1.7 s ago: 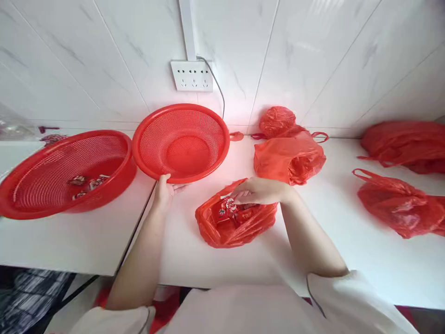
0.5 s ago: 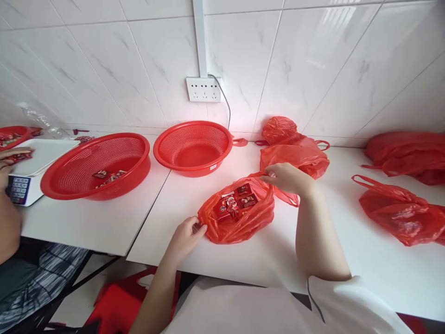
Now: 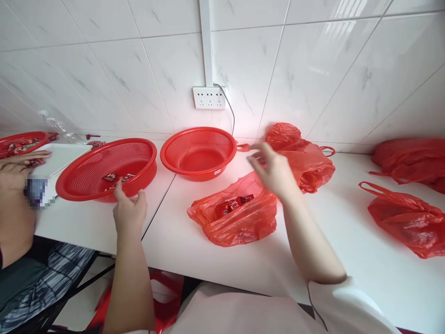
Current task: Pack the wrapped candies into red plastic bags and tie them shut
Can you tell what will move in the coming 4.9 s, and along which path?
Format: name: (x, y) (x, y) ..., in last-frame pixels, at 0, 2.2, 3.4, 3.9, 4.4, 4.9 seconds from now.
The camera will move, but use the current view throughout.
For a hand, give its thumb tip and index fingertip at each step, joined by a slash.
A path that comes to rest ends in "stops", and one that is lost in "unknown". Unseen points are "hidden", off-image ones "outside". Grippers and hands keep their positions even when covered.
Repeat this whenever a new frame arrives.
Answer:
large red plastic basket: (109, 170) (105, 180) stops
red plastic bag: (235, 214) (230, 216) (228, 186) (221, 197) (222, 202) (219, 203)
left hand: (144, 193)/(126, 187) (197, 189)/(191, 180) (163, 155)/(166, 154) (236, 154)/(234, 171) (233, 159)/(238, 169) (217, 179)/(225, 187)
right hand: (250, 158)/(248, 148) (177, 200)/(166, 192) (294, 135)/(296, 132) (242, 163)/(232, 154) (249, 174)/(244, 164) (238, 159)/(231, 157)

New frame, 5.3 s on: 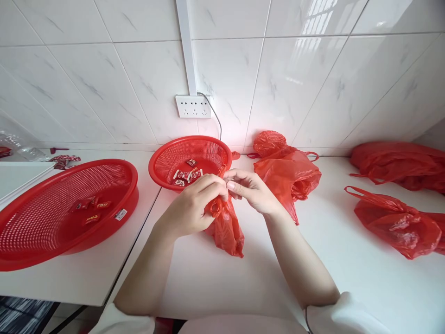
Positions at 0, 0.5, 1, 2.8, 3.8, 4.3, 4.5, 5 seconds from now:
red plastic bag: (225, 224) (220, 223) (227, 210) hidden (402, 220) stops
red plastic bag: (269, 143) (269, 143) (269, 143) (269, 143) (269, 143) (262, 146) (266, 141) (253, 147)
bundle of red plastic bags: (289, 176) (289, 176) (289, 176) (289, 176) (258, 174) (263, 181) stops
left hand: (214, 200)/(227, 204) (225, 196)/(221, 195) (187, 194)/(184, 208) (213, 208)/(216, 213) (210, 212)/(215, 217) (210, 212)/(215, 217) (210, 212)/(215, 217) (219, 229)/(226, 227)
right hand: (229, 184)/(221, 180) (227, 186)/(228, 184) (275, 188)/(279, 188) unknown

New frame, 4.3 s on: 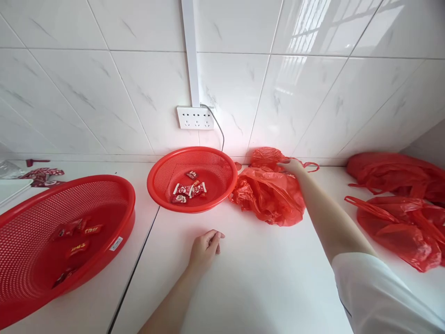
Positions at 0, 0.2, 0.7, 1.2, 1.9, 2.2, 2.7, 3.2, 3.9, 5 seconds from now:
red plastic bag: (267, 158) (270, 153) (276, 168) (247, 255) (275, 267) (258, 258) (247, 245) (243, 247) (238, 263) (231, 259)
left hand: (220, 234)/(225, 239) (221, 234)/(225, 239) (236, 257)/(242, 254) (232, 256)/(236, 244) (250, 292)/(254, 280) (234, 251)/(233, 239) (238, 252)/(242, 247) (216, 247)/(217, 243) (213, 267)/(216, 258) (219, 271)/(207, 227)
right hand: (279, 162)/(280, 162) (282, 155)/(281, 156) (288, 189)/(289, 180) (260, 271)/(252, 264) (286, 231)/(275, 236) (268, 240)/(259, 244) (267, 248)/(254, 237) (292, 229)/(275, 217) (273, 255)/(269, 260) (262, 266)/(242, 225)

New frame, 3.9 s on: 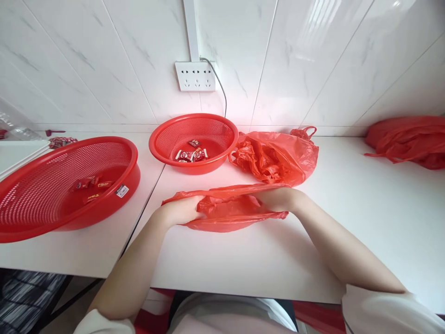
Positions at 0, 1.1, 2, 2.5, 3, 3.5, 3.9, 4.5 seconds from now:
small red plastic basket: (194, 143) (194, 143) (203, 135) (208, 137) (209, 137) (211, 135) stops
red candy packet with white ends: hidden hidden (204, 166) (210, 169) (217, 172) (225, 175) (223, 201) (223, 201)
left hand: (204, 213)/(208, 207) (210, 218)/(202, 185) (196, 180)/(198, 177) (202, 184)/(206, 179) (202, 185)/(207, 179) (203, 185)/(207, 182) (204, 185)/(209, 181) (202, 183)/(207, 178)
right hand: (262, 206)/(258, 210) (252, 217)/(236, 184) (240, 189)/(234, 184) (204, 172)/(203, 164) (194, 171)/(198, 166) (219, 177)/(219, 168) (218, 182)/(221, 190) (221, 179)/(215, 175)

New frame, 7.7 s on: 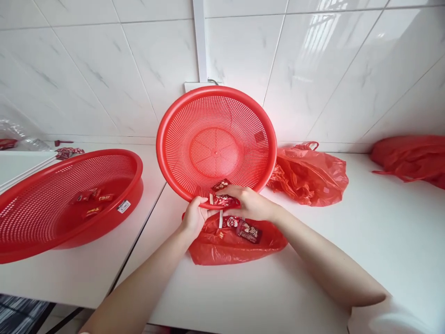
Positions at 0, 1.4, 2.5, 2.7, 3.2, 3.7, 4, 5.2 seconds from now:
small red plastic basket: (216, 147) (220, 142) (217, 140) (227, 141) (212, 142) (224, 137) (230, 133) (246, 89)
large red plastic basket: (71, 203) (71, 203) (71, 203) (71, 203) (71, 203) (71, 203) (71, 203) (50, 208)
red candy packet with white ends: (222, 199) (234, 185) (248, 258) stops
dark red candy packet: (222, 186) (222, 186) (222, 186) (222, 186) (222, 186) (220, 184) (231, 197) (228, 248)
small red and gold candy: hidden hidden (228, 188) (234, 192) (233, 202) (237, 237) (237, 237) hidden
left hand: (209, 198)/(215, 195) (209, 197)/(215, 190) (209, 198)/(216, 194) (212, 200)/(219, 195) (205, 195)/(211, 194) (212, 200)/(213, 197) (203, 195)/(204, 191) (117, 225)/(89, 221)
right hand: (226, 211)/(215, 196) (239, 172)/(234, 189) (235, 198)/(230, 200) (231, 198)/(225, 189) (235, 197)/(230, 199) (227, 205)/(221, 179) (230, 206)/(220, 199) (282, 154)/(294, 143)

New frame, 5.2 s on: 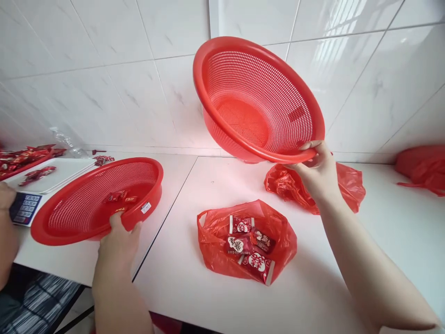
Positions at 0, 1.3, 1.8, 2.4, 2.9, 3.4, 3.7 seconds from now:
small red plastic basket: (256, 104) (241, 172) stops
large red plastic basket: (101, 199) (72, 239) (125, 196) (121, 190) stops
red plastic bag: (246, 241) (246, 241) (246, 241) (247, 244) (247, 239) (245, 228) (244, 230)
right hand: (289, 161)/(300, 151) (191, 224)/(196, 203) (159, 208)/(164, 190) (247, 214)/(246, 219) (287, 221)/(276, 220) (258, 245)/(254, 234) (256, 234)/(248, 218)

